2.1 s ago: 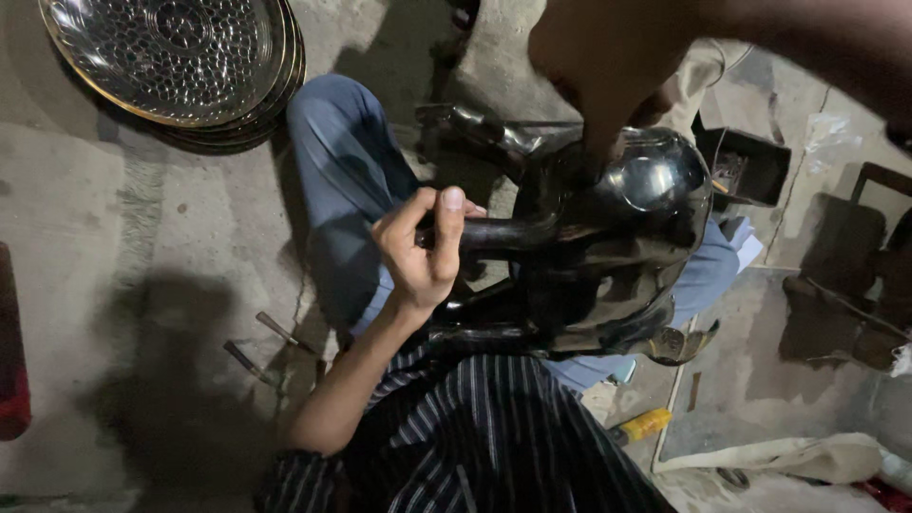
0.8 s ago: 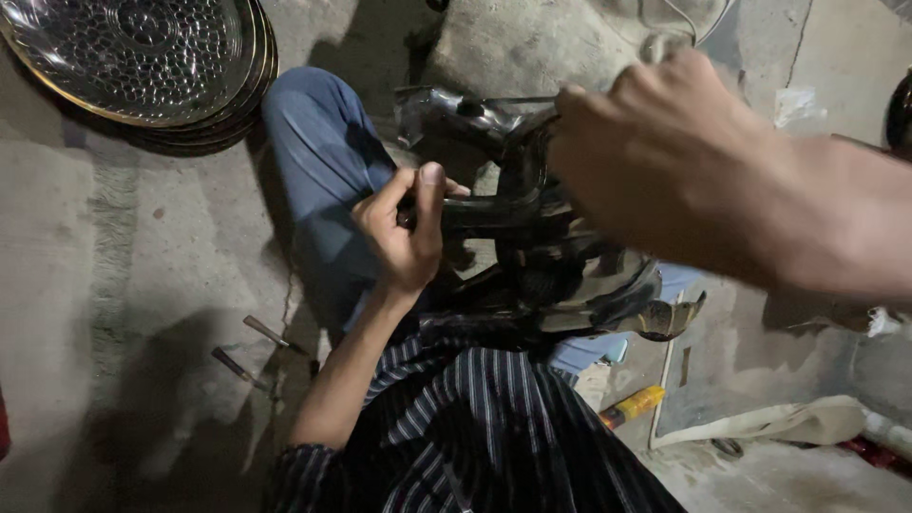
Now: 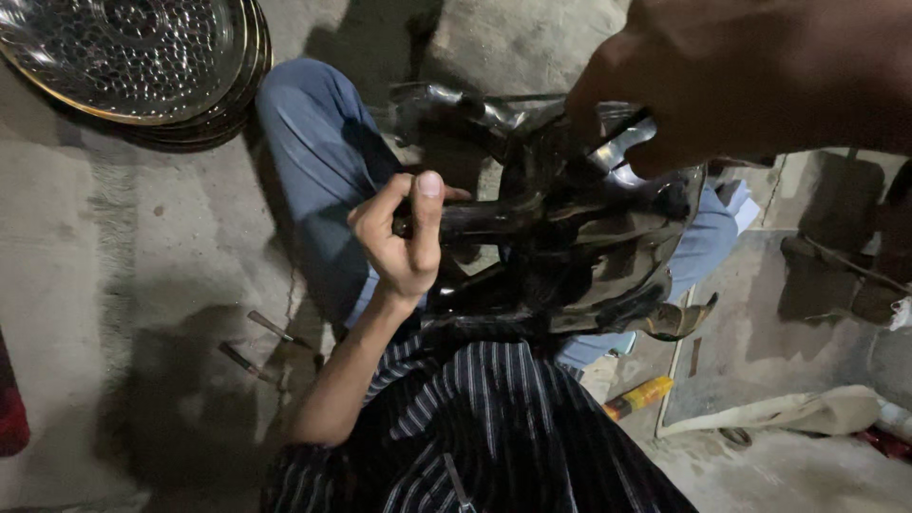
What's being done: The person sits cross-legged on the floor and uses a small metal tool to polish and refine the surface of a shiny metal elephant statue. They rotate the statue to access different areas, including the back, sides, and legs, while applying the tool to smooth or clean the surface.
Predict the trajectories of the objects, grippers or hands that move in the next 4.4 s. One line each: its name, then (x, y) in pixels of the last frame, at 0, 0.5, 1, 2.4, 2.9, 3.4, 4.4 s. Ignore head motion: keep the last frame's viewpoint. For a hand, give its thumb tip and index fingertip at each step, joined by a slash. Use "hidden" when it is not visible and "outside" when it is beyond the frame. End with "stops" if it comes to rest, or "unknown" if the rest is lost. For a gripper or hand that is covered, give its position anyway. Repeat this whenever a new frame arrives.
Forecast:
shiny dark metal elephant statue: (577, 224) (579, 213) (575, 208) (587, 230) (607, 233) (622, 205) (562, 205)
two-pronged metal divider tool: (618, 140) (646, 90) (761, 150) (770, 272) (784, 275) (823, 237) (700, 266)
left hand: (427, 177)/(447, 193) (427, 172)/(444, 187) (425, 175)/(441, 196) (421, 195)/(433, 216) (418, 220)/(426, 234) (417, 145)/(425, 183) (435, 176)/(435, 199)
right hand: (647, 173)/(602, 130) (648, 132)/(620, 85) (746, 157)/(756, 138) (759, 260)/(736, 267) (788, 265)/(756, 265) (817, 229)/(780, 237) (704, 258)/(679, 260)

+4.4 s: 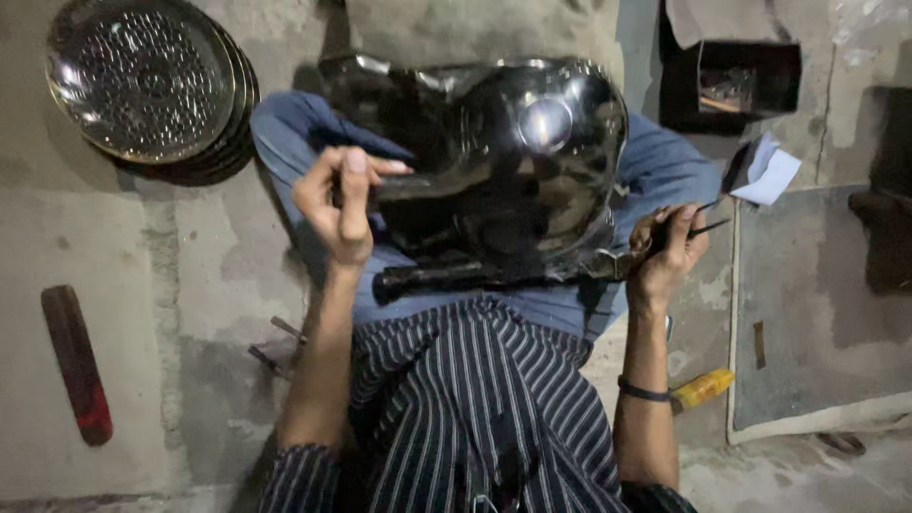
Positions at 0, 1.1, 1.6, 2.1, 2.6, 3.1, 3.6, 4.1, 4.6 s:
shiny dark metal elephant statue: (510, 174) (488, 122) (468, 122) (469, 125) (479, 158) (472, 155) (470, 164) (453, 135) (473, 157)
two-pronged metal divider tool: (695, 222) (581, 86) (567, 105) (540, 106) (519, 113) (541, 94) (515, 123) hidden hidden
left hand: (354, 154)/(370, 179) (545, 139)/(451, 38) (528, 125)/(408, 40) (525, 127)/(408, 48) (411, 151)/(397, 157) (403, 145)/(396, 177) (408, 145)/(399, 181) (410, 145)/(404, 183) (406, 146)/(399, 175)
right hand: (695, 212)/(673, 220) (593, 128)/(573, 79) (579, 130)/(584, 89) (565, 129)/(544, 99) (538, 70)/(574, 45) (534, 130)/(532, 84) (530, 129)/(531, 67) (510, 156)/(521, 161) (582, 165)/(532, 158)

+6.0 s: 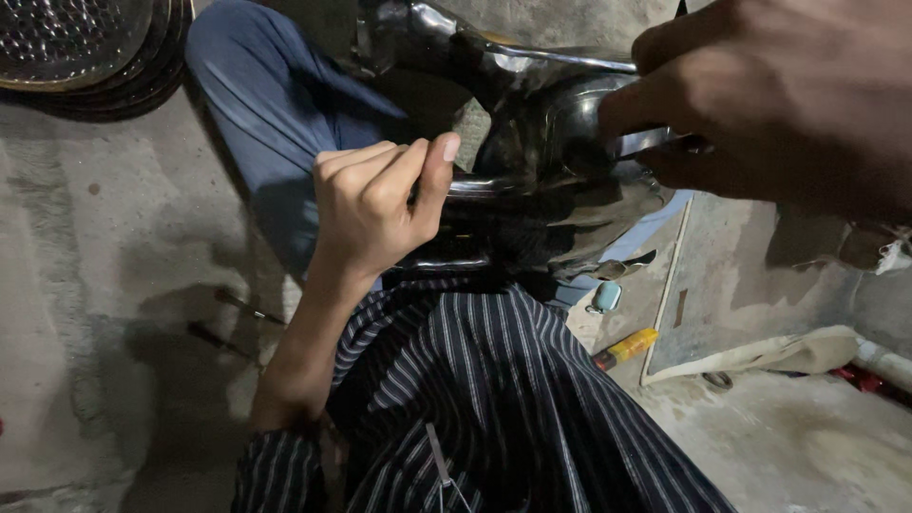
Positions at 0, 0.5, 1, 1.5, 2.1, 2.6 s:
shiny dark metal elephant statue: (544, 171) (544, 165) (549, 165) (544, 162) (534, 171) (528, 226)
two-pronged metal divider tool: (644, 140) (607, 152) (622, 95) (622, 99) (646, 93) hidden
left hand: (449, 135)/(428, 174) (445, 134)/(426, 167) (445, 134)/(423, 177) (445, 138)/(431, 172) (442, 123)/(430, 146) (414, 162)/(400, 138)
right hand: (661, 167)/(616, 149) (660, 145)/(610, 135) (615, 116)/(601, 105) (642, 125)/(600, 91) (629, 125)/(635, 82) (656, 182)/(702, 140)

